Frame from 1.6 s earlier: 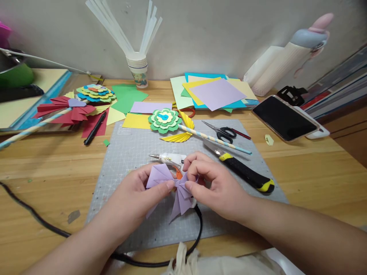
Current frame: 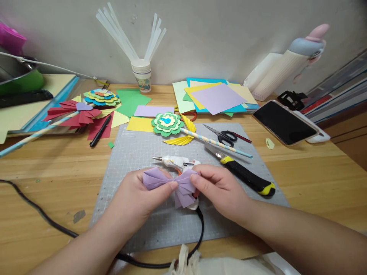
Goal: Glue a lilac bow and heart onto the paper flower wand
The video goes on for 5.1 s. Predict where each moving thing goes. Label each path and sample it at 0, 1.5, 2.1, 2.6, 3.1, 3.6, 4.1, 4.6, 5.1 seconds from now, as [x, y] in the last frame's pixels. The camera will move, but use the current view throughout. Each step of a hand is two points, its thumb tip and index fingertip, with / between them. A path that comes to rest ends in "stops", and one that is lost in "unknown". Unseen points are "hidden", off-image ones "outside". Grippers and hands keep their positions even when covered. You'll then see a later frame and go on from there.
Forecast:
lilac paper bow: [175, 181] [121, 149] stops
green paper flower wand with yellow leaves: [189, 133] [192, 122] [175, 158] [177, 156] [183, 163] [187, 162] [194, 173] [196, 172] [199, 167]
left hand: [180, 182]/[175, 188] [133, 143]/[125, 131] [160, 164]/[158, 158] [158, 162]/[156, 164] [170, 171]/[173, 165] [174, 172]/[175, 165] [177, 179]/[178, 177] [169, 179]/[177, 182] [166, 180]/[172, 175]
right hand: [189, 177]/[194, 193] [214, 144]/[205, 132] [190, 193]/[187, 177] [191, 189]/[188, 173] [199, 184]/[192, 182] [193, 176]/[186, 184] [192, 178]/[186, 205] [193, 175]/[189, 204] [199, 166]/[191, 201]

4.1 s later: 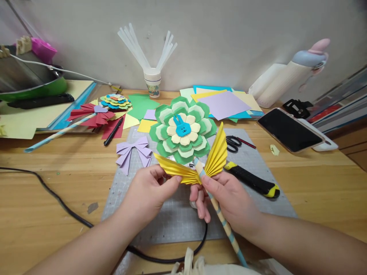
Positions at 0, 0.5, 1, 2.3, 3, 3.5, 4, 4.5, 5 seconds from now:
green paper flower wand with yellow leaves: [201, 171] [202, 170] [206, 166] [202, 168] [204, 167] [206, 166] [203, 166] [206, 163] [199, 168]
left hand: [185, 176]/[186, 175] [177, 176]/[184, 179] [175, 176]/[181, 171] [174, 175]/[178, 176] [170, 177]/[174, 180] [175, 174]/[181, 171] [175, 175]/[179, 174] [184, 174]/[180, 173] [188, 174]/[185, 172]
right hand: [199, 174]/[193, 200] [200, 172]/[195, 199] [205, 165]/[198, 196] [206, 169]/[211, 207] [208, 168]/[214, 209] [209, 166]/[205, 202] [204, 164]/[207, 199] [209, 161]/[206, 199] [195, 178]/[200, 200]

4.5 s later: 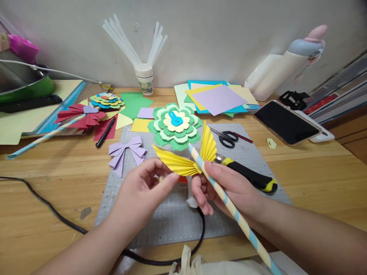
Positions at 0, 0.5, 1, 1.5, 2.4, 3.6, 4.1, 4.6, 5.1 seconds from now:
green paper flower wand with yellow leaves: [200, 162] [193, 167] [200, 169] [202, 164] [199, 166] [204, 164] [204, 163] [197, 167] [194, 165]
left hand: [177, 174]/[174, 173] [182, 175]/[179, 172] [181, 175]/[182, 172] [172, 168]/[165, 183] [168, 174]/[171, 174] [181, 179]/[176, 174] [158, 164]/[157, 188] [171, 180]/[177, 178] [167, 176]/[171, 175]
right hand: [203, 160]/[201, 199] [189, 179]/[195, 200] [187, 178]/[192, 188] [192, 171]/[192, 188] [194, 174]/[193, 199] [202, 168]/[198, 199] [199, 168]/[196, 195] [195, 171]/[195, 205] [196, 174]/[196, 203]

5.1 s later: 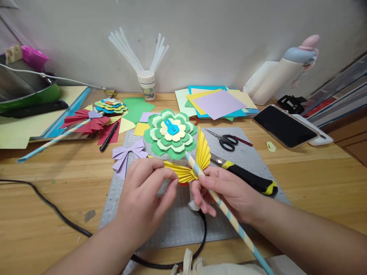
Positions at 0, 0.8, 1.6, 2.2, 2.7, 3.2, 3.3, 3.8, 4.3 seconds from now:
lilac paper bow: [129, 151] [129, 151] [129, 151] [129, 151] [129, 154] [135, 166] [138, 169] [150, 173] [153, 195]
green paper flower wand with yellow leaves: [196, 168] [237, 125] [202, 156] [190, 155] [196, 142] [196, 145] stops
white hot glue gun: [190, 187] [190, 187] [85, 230] [22, 193] stops
left hand: [170, 179]/[174, 178] [212, 252]/[182, 240] [106, 271]/[112, 252] [96, 181]/[95, 171] [129, 153]/[125, 152] [133, 163]/[130, 162] [137, 168]/[135, 167] [137, 178]/[146, 176] [146, 217]/[152, 200]
right hand: [198, 176]/[198, 205] [237, 127]/[233, 136] [206, 165]/[202, 168] [197, 167]/[188, 170] [204, 157]/[190, 160] [200, 158]/[192, 161] [200, 159]/[192, 162] [201, 160]/[191, 160] [200, 162]/[191, 161]

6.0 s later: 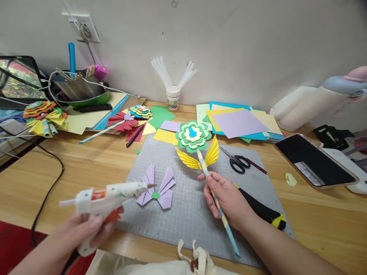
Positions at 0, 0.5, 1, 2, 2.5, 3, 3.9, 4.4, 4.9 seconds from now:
white hot glue gun: hidden [144, 197] [114, 220] [121, 214] [120, 215] [118, 217] [124, 223] [106, 191] [93, 168]
right hand: [205, 174]/[198, 178] [208, 181]/[201, 192] [208, 177]/[201, 186] stops

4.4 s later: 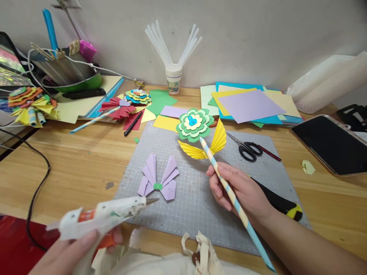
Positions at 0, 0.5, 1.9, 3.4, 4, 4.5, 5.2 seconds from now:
lilac paper bow: [158, 184] [158, 184] [152, 158] [194, 155] [193, 151] [201, 143] [200, 143]
green paper flower wand with yellow leaves: [209, 154] [208, 153] [202, 149] [193, 150] [192, 146] [200, 138] [198, 138]
white hot glue gun: [99, 186] [83, 159] [73, 160] stops
right hand: [217, 166]/[210, 175] [218, 165]/[210, 175] [215, 163]/[205, 172] [207, 178]/[204, 179] [209, 179]/[203, 175] [215, 172]/[214, 179] [214, 174]/[210, 172]

